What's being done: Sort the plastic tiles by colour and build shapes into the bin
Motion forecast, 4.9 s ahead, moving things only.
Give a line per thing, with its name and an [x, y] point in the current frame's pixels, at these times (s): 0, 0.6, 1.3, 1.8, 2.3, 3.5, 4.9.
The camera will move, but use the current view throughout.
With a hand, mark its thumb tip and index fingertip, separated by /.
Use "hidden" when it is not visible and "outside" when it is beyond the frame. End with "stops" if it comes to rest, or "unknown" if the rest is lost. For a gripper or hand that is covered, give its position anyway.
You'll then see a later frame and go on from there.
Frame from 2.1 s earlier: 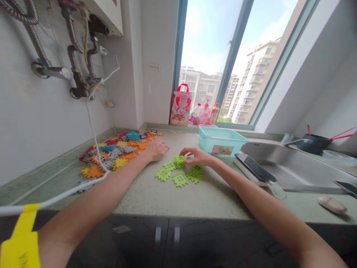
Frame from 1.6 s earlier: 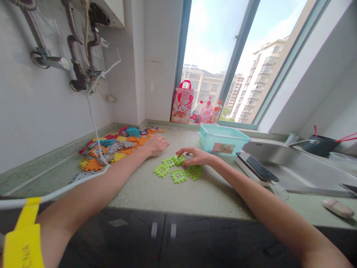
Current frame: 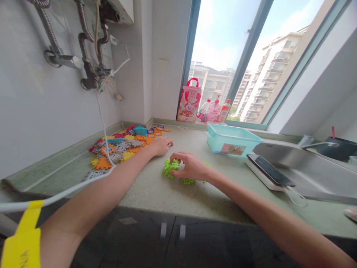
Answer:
stack of green tiles: [172, 165] [187, 171] [204, 154] [203, 157] [200, 153] [230, 131] hidden
green window tile: [188, 180] [188, 180] [188, 180] [188, 180] [188, 180] [188, 180] [201, 169]
right hand: [172, 173]/[171, 164] [187, 179]/[183, 169] [208, 162]/[202, 153] [205, 163]/[201, 156] [202, 159]/[198, 152] [228, 134]/[230, 130] [198, 173]/[197, 163]

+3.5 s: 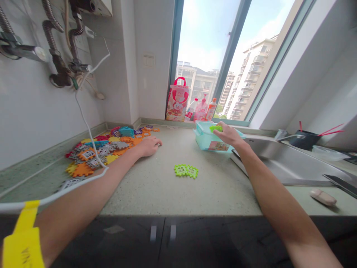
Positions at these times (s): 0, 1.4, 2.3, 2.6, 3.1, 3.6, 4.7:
green window tile: [181, 170] [189, 167] [206, 130] [217, 131] hidden hidden hidden
green square tile: [192, 172] [192, 174] [206, 130] [217, 131] hidden hidden hidden
solid orange square tile: hidden hidden [127, 161] [127, 161] [127, 161] [131, 162] [172, 168]
left hand: [157, 146]/[161, 146] [158, 146]/[161, 146] [173, 159]/[176, 160] [182, 162]/[186, 161] [174, 159]/[174, 157] [126, 155]/[124, 158] [120, 143]/[126, 139]
right hand: [214, 131]/[216, 127] [186, 172]/[185, 162] [205, 134]/[202, 126] [213, 131]/[212, 128] [198, 134]/[195, 132] [190, 147]/[186, 148] [189, 152]/[185, 153]

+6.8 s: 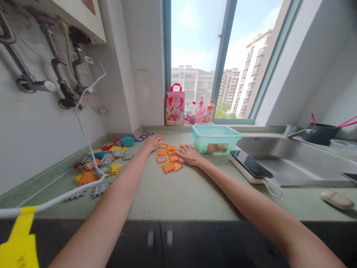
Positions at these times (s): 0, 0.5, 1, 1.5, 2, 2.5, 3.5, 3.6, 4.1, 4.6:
bunch of orange tiles: [181, 153] [179, 155] [185, 155] [187, 155] [174, 157] [174, 162] [181, 158] [181, 158] [180, 158] [175, 164]
stack of orange frame tiles: hidden hidden [162, 149] [152, 151] [152, 151] [150, 151] [149, 159] [149, 158] [149, 158] [152, 158]
left hand: [161, 140]/[162, 139] [161, 149]/[164, 151] [159, 151]/[162, 146] [151, 155]/[155, 150] [153, 154]/[152, 150] [148, 152]/[152, 149] [146, 161]/[148, 152] [146, 162]/[148, 156] stops
right hand: [175, 154]/[178, 146] [179, 150]/[179, 156] [191, 160]/[181, 157] [189, 158]/[185, 156] [177, 160]/[171, 156] [175, 160]/[174, 155] [185, 163]/[182, 157] [184, 163]/[183, 158] [182, 162]/[180, 157] [174, 169]/[176, 163]

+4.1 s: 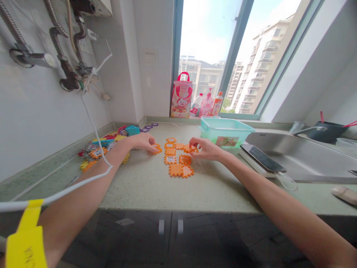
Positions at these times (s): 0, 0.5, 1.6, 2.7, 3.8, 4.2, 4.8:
bunch of orange tiles: [191, 150] [186, 155] [192, 150] [193, 150] [195, 142] [186, 158] [183, 161]
stack of orange frame tiles: [157, 149] [160, 148] [173, 157] [186, 162] [185, 161] [182, 166] [182, 163]
solid orange square tile: [175, 170] [175, 170] [175, 170] [188, 167] hidden hidden hidden
left hand: [155, 151]/[153, 149] [157, 154]/[156, 148] [170, 164]/[167, 158] [190, 172]/[187, 162] [189, 172]/[189, 156] [163, 130]/[164, 139] [164, 132]/[165, 139]
right hand: [192, 154]/[190, 148] [185, 161]/[185, 154] [188, 156]/[190, 150] [190, 155]/[189, 150] [193, 147]/[194, 142] [185, 164]/[183, 157] [179, 169]/[179, 155]

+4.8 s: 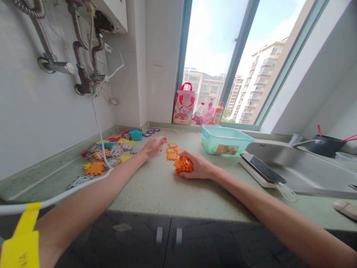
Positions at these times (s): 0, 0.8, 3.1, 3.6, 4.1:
small bunch of orange tiles: [172, 153] [172, 153] [172, 153] [172, 153] [182, 153]
left hand: [167, 137]/[167, 144] [167, 137]/[167, 145] [166, 136]/[167, 144] [167, 141]/[169, 143] [171, 152]/[175, 148]
right hand: [180, 175]/[180, 160] [183, 176]/[179, 162] [215, 127]/[222, 130] [189, 132]/[186, 125] [182, 154]/[180, 149]

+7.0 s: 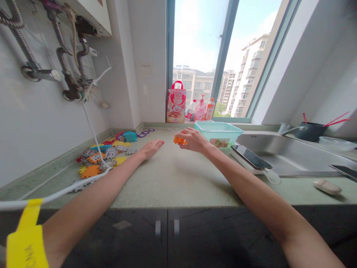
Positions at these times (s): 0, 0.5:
small bunch of orange tiles: [180, 140] [213, 122]
right hand: [181, 144]/[176, 139] [209, 125]/[211, 121]

